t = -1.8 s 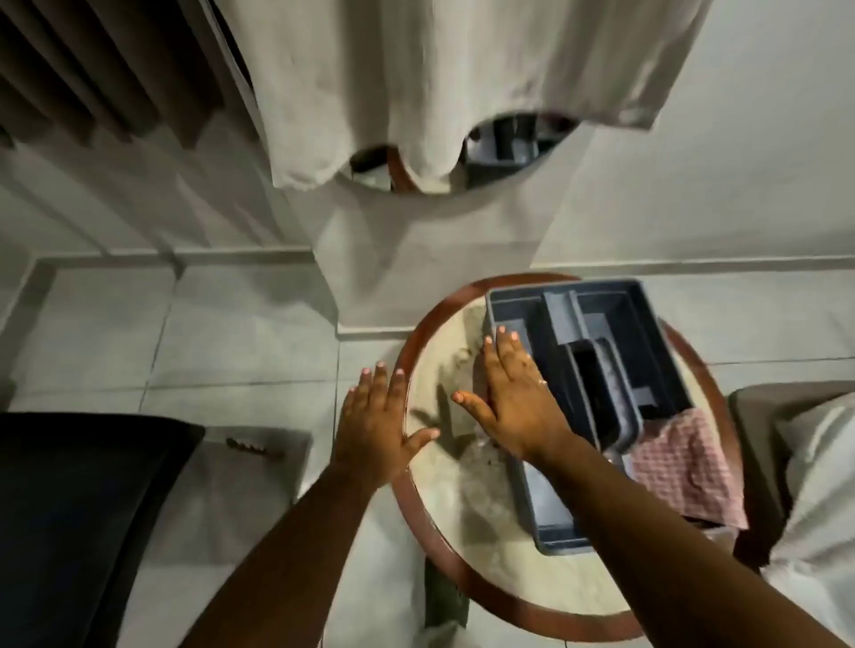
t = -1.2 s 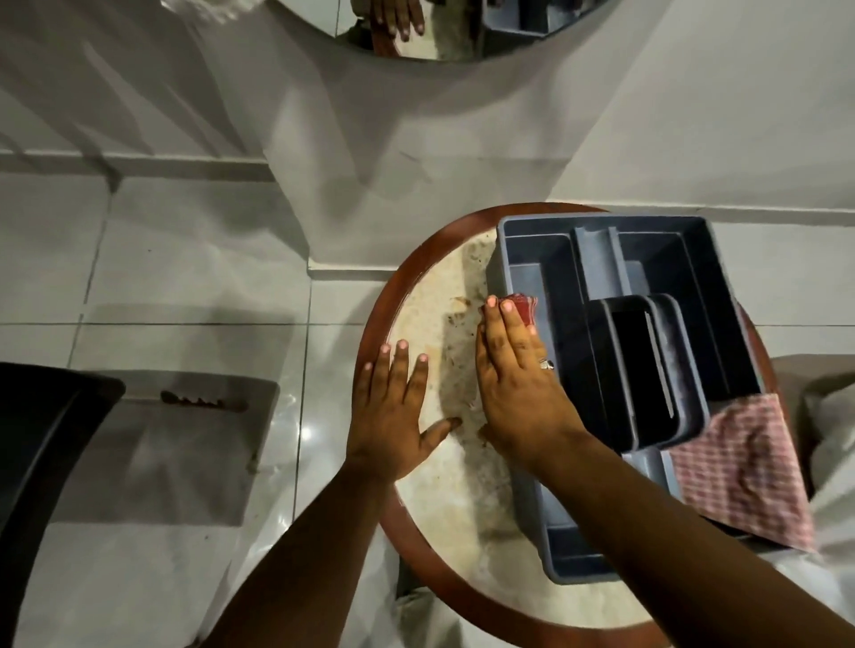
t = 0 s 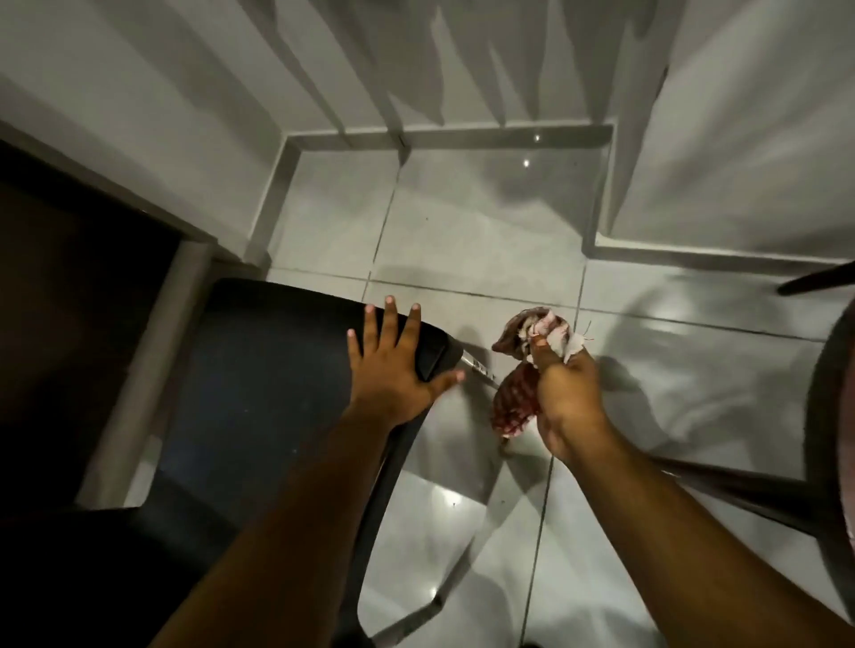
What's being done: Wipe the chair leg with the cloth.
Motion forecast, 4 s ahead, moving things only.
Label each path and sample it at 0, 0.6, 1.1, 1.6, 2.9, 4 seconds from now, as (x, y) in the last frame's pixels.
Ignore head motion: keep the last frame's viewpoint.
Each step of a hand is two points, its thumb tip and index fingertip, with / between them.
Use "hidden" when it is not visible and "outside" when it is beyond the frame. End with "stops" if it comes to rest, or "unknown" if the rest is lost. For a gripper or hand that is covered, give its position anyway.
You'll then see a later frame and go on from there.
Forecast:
red and white crumpled cloth: (528, 363) (461, 345) (458, 346) (479, 371) stops
left hand: (458, 364)/(414, 304) (436, 350)/(413, 305) stops
right hand: (531, 329)/(521, 327) (482, 331)/(453, 321) (455, 334)/(442, 332) (482, 360)/(474, 358) (486, 360)/(481, 369) (482, 363)/(477, 366)

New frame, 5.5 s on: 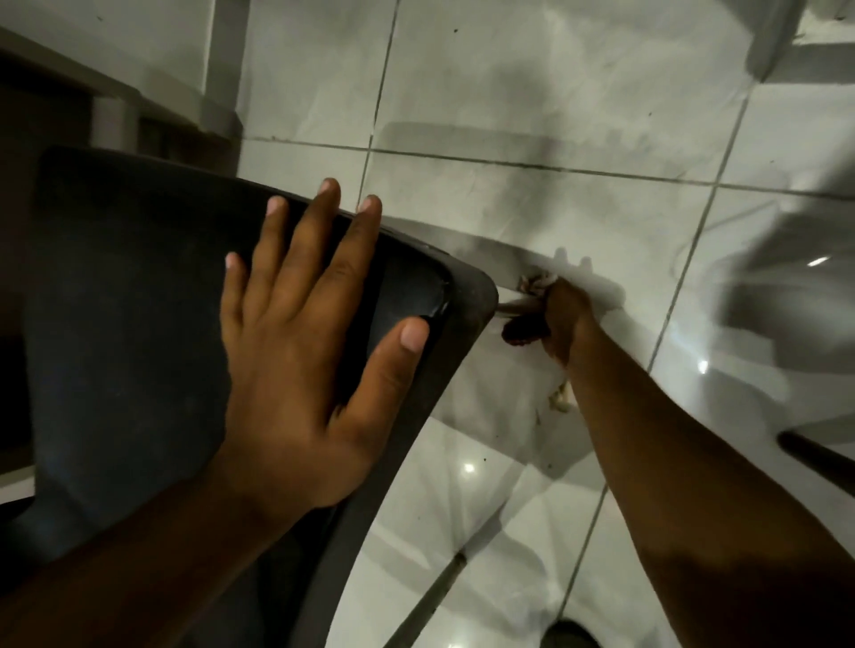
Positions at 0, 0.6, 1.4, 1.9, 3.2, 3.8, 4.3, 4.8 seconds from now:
red and white crumpled cloth: (530, 307) (520, 398) outside outside outside (432, 585) (391, 632) (387, 637)
left hand: (405, 312)/(366, 195) (401, 359)/(347, 211) outside/(264, 572) (324, 647)/(258, 565) outside/(261, 573) outside/(251, 560) outside/(258, 566) outside/(254, 569)
right hand: (542, 282)/(523, 279) (547, 353)/(510, 337) outside outside outside (433, 594)/(428, 577) (400, 630)/(388, 622) (392, 632)/(379, 641)

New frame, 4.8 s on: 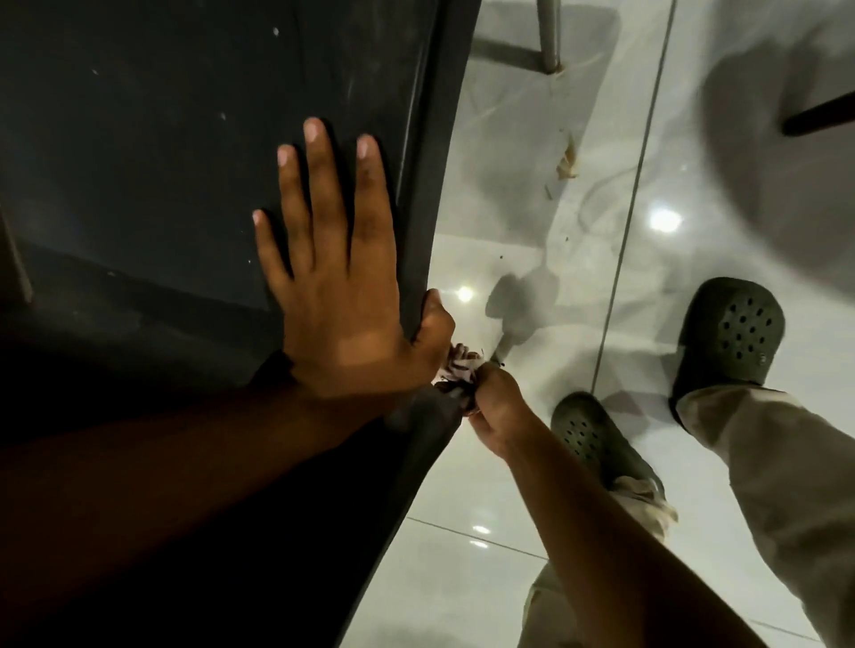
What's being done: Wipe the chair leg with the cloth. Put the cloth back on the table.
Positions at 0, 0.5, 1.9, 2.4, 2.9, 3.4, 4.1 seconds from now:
red and white crumpled cloth: (458, 370) (474, 359) (492, 337) (510, 298) (567, 293) hidden hidden
left hand: (442, 291)/(347, 136) (441, 285)/(341, 136) (449, 304)/(366, 135) (439, 298)/(347, 139) (444, 308)/(355, 144) unknown
right hand: (461, 369)/(453, 370) (477, 359)/(482, 352) (468, 350)/(474, 347) (516, 302)/(509, 299) (580, 284)/(562, 269) unknown

